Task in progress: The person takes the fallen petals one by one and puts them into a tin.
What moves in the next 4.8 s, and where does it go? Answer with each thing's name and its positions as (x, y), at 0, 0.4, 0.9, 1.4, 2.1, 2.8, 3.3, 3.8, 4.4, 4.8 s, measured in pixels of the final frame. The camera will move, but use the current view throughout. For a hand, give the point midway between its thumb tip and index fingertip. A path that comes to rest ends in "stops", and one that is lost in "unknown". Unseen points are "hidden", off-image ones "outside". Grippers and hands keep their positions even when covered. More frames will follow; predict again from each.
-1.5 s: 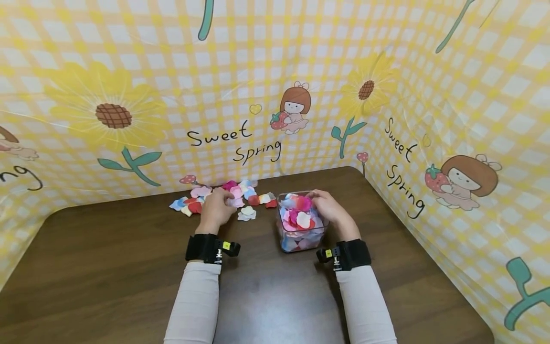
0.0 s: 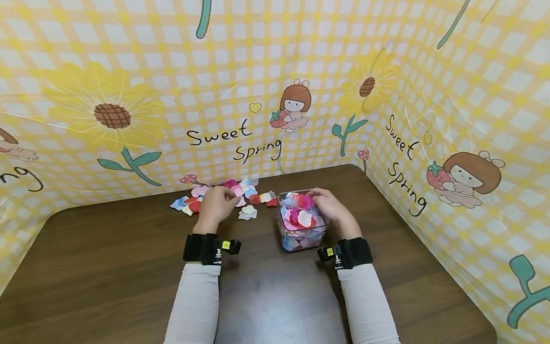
white petal: (248, 209) (251, 211) (265, 184) hidden hidden hidden hidden hidden hidden hidden
white petal: (252, 214) (252, 214) (252, 214) (250, 213) (248, 212) (306, 205) hidden hidden hidden hidden
bluish white petal: (244, 216) (244, 216) (244, 216) (244, 216) (244, 216) (244, 216) (244, 216) (249, 214) (314, 217) hidden
left hand: (233, 197) (238, 209) (255, 185) (271, 188) (234, 207) (289, 198) (232, 211) (238, 209) (300, 207) (252, 186)

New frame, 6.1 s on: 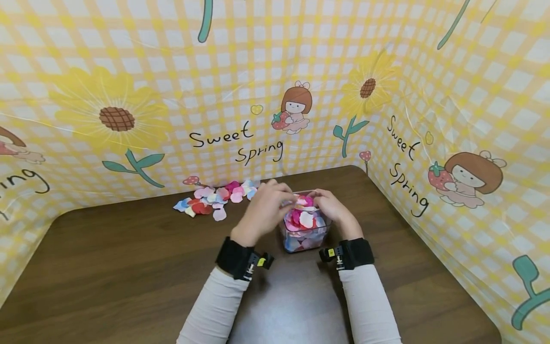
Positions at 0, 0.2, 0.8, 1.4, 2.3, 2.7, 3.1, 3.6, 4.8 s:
pale pink petal: (219, 214) (219, 214) (221, 214) (295, 203) (292, 208) (292, 208) hidden hidden hidden
light pink petal: (236, 197) (236, 197) (236, 197) (236, 197) (244, 202) (244, 208) (294, 202) hidden hidden
bright pink petal: (238, 191) (238, 191) (238, 191) (238, 191) (238, 191) (238, 191) (238, 191) hidden (250, 222)
left hand: (287, 202) (276, 197) (210, 212) (281, 199) (235, 203) (237, 206) (282, 199) (259, 190) (242, 214)

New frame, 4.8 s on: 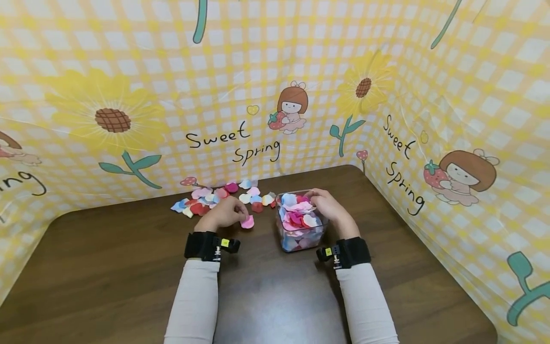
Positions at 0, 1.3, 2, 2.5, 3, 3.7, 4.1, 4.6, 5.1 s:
bright pink petal: (247, 222) (314, 220) (314, 220) (314, 220) hidden hidden hidden hidden hidden
cream petal: (245, 198) (245, 198) (235, 212) (241, 198) (319, 222) (319, 222) (319, 222) (319, 222) hidden
pink and white petal: hidden hidden (235, 201) (235, 201) (235, 201) (236, 201) (235, 200) (310, 211) (304, 207)
left hand: (240, 214) (239, 192) (225, 209) (233, 202) unknown

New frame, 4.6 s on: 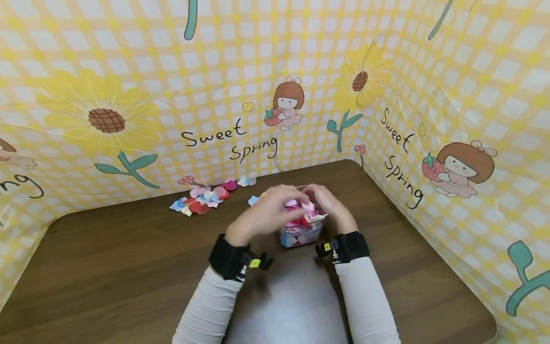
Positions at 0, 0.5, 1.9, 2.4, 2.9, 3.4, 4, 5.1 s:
blue and white petal: (253, 201) (253, 201) (253, 201) (253, 201) (255, 209) (253, 207) (312, 212) hidden
translucent white petal: hidden hidden hidden hidden (268, 194) (268, 194) hidden (263, 205)
yellow and white petal: (265, 198) (265, 198) (265, 198) (265, 198) (265, 198) (265, 198) (265, 198) (259, 215)
left hand: (296, 208) (280, 198) (296, 204) (251, 193) (246, 204) (244, 205) (297, 203) (252, 210)

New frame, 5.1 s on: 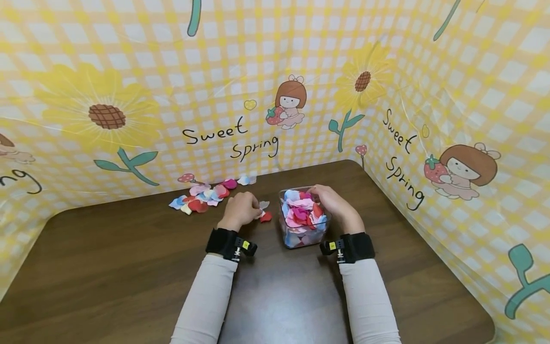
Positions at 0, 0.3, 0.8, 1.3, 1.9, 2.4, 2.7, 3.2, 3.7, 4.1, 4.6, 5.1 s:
translucent white petal: (264, 204) (264, 210) (264, 187) (319, 217) hidden hidden hidden hidden hidden hidden hidden hidden
yellow and white petal: (260, 214) (255, 218) (255, 218) (255, 218) (255, 219) (258, 189) (302, 191) (306, 200) (306, 200) hidden hidden hidden
red petal: (266, 217) (262, 224) (262, 224) (262, 224) (262, 224) (262, 224) (262, 224) (262, 224) (259, 221) (300, 197) (281, 193) (281, 193)
left hand: (253, 209) (249, 206) (255, 190) (306, 214) (244, 215) (247, 189) (287, 189) (256, 197) (247, 213) (283, 193) (221, 182) (212, 190)
right hand: (300, 192) (300, 192) (300, 192) (300, 192) (300, 192) (299, 191) (300, 191) (299, 191) (299, 191) (298, 191) (297, 191) (288, 183)

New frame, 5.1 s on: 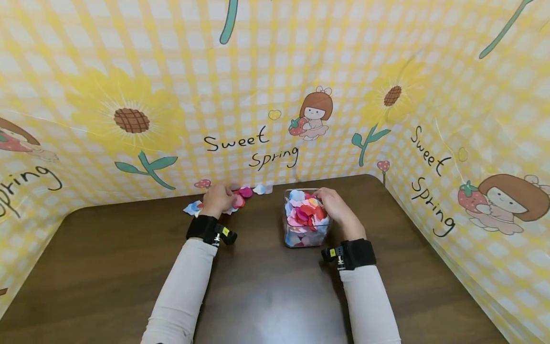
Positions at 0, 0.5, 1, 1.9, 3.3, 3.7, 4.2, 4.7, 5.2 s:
pale lilac petal: hidden (267, 186) (293, 194) (293, 194) hidden hidden hidden hidden hidden
coral red petal: hidden hidden hidden hidden (237, 197) (240, 189) (304, 194) stops
left hand: (227, 196) (258, 181) (276, 177) (235, 192) (229, 200) (231, 185) (291, 187) (233, 180) (235, 198)

